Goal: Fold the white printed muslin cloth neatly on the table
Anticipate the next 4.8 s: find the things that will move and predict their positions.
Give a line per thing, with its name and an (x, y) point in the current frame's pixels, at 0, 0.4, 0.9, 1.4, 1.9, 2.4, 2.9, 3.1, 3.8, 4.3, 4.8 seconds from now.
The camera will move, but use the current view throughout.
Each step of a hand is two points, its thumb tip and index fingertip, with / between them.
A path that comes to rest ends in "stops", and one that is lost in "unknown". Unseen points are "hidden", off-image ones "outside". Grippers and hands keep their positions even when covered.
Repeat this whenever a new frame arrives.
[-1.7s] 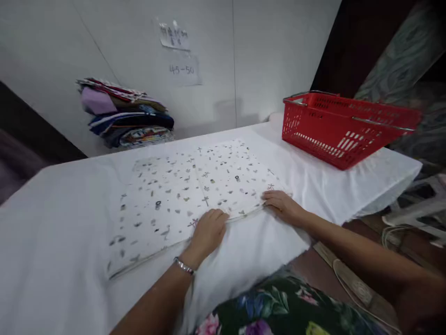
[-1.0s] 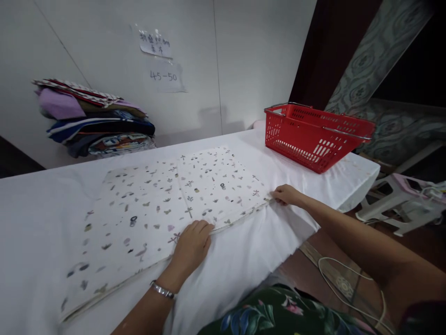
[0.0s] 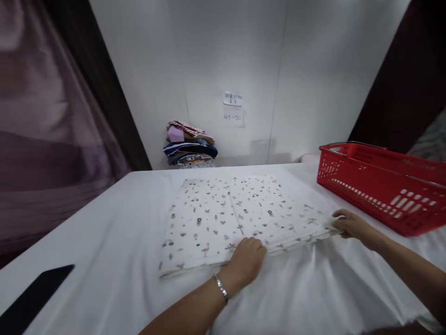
white printed muslin cloth: (233, 209) (242, 215) (243, 220) (244, 227) (241, 223) (237, 221) (236, 220) (236, 222) (235, 217) (235, 214) (240, 220)
left hand: (257, 255)/(263, 258) (275, 271)/(276, 270) (255, 280)/(259, 278) (196, 306)/(201, 291) (170, 312)/(176, 300) (166, 318)/(169, 307) (154, 331)/(161, 316) (149, 331)/(157, 318) (175, 252)/(169, 247) (170, 242)/(160, 233) (185, 193)/(181, 195)
right hand: (331, 224)/(329, 220) (331, 238)/(327, 228) (284, 274)/(275, 265) (260, 287)/(250, 278) (239, 287)/(235, 284) (231, 287)/(225, 286) (229, 292)/(221, 289) (229, 297)/(218, 293) (227, 271)/(215, 258) (227, 251)/(217, 235) (226, 192)/(229, 187)

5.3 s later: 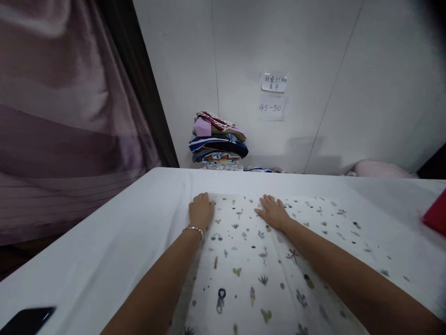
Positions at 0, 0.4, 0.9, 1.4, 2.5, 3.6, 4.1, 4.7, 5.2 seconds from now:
white printed muslin cloth: (279, 263) (281, 264) (278, 260) (276, 260) (290, 272) outside (301, 330) (299, 318) (298, 308)
left hand: (213, 202)/(210, 196) (228, 199)/(229, 194) (235, 202)/(231, 193) (235, 201)/(231, 193) (207, 290)/(204, 259) outside outside outside outside
right hand: (256, 210)/(260, 199) (264, 200)/(265, 195) (285, 206)/(286, 197) (313, 202)/(316, 196) (390, 310)/(376, 278) outside outside outside outside

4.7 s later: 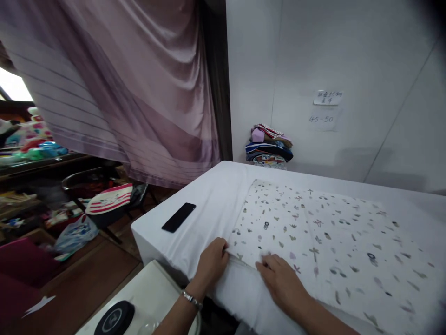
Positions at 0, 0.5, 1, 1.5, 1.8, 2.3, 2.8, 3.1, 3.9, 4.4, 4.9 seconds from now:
white printed muslin cloth: (309, 226) (310, 226) (310, 224) (309, 223) (304, 225) (301, 229) (301, 237) (301, 217) (306, 212) (310, 211) (316, 215)
left hand: (222, 255)/(227, 251) (238, 233)/(235, 227) (233, 230)/(231, 224) (245, 209)/(236, 204) (253, 187)/(246, 188) (257, 178)/(251, 183) unknown
right hand: (265, 272)/(256, 267) (265, 274)/(257, 270) (324, 278)/(314, 261) (352, 248)/(346, 234) (387, 218)/(392, 214) (370, 204)/(378, 207) (371, 199)/(376, 202) (367, 188)/(373, 191) (430, 270)/outside outside outside

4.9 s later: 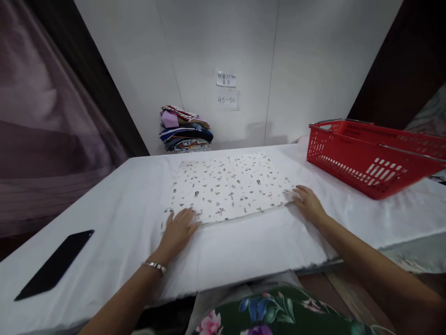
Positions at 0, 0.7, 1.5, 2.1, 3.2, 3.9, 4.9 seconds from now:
left hand: (197, 223)/(196, 213) (232, 216)/(234, 215) (230, 218)/(233, 219) (234, 218)/(235, 216) (226, 217)/(235, 214) stops
right hand: (293, 196)/(291, 192) (255, 211)/(250, 212) (254, 212)/(247, 213) (254, 213)/(247, 211) (298, 194)/(302, 198) (296, 195)/(303, 201) (290, 197)/(299, 197)

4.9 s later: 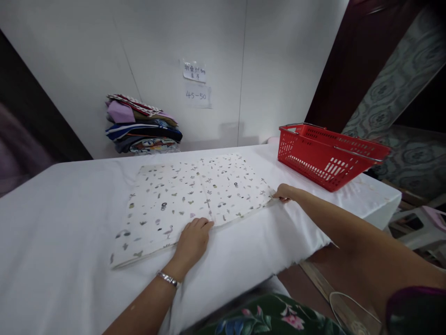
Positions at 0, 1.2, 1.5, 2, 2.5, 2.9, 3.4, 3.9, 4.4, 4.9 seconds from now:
left hand: (203, 232)/(213, 225) (206, 237)/(215, 231) (188, 245)/(194, 240) (122, 274)/(125, 261) (119, 269)/(118, 260) (101, 285)/(108, 271) (98, 280)/(114, 270) (160, 213)/(154, 204) (164, 192)/(155, 186) (157, 198)/(151, 190)
right hand: (268, 199)/(276, 198) (259, 208)/(254, 198) (262, 211)/(255, 201) (250, 219)/(241, 207) (249, 223)/(241, 209) (248, 224)/(240, 210) (247, 217)/(239, 207) (200, 197)/(201, 187) (195, 181)/(198, 174) (223, 163)/(228, 159)

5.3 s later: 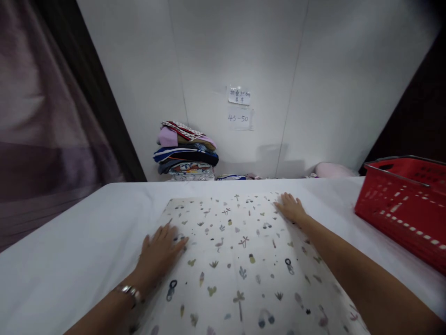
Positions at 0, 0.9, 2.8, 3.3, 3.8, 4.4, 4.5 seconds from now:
white printed muslin cloth: (234, 251) (237, 254) (239, 268) (240, 292) (237, 279) stops
left hand: (184, 242)/(181, 230) (190, 216)/(182, 208) outside unknown
right hand: (276, 204)/(281, 198) (256, 203)/(260, 195) (339, 307)/(325, 284) outside outside outside outside

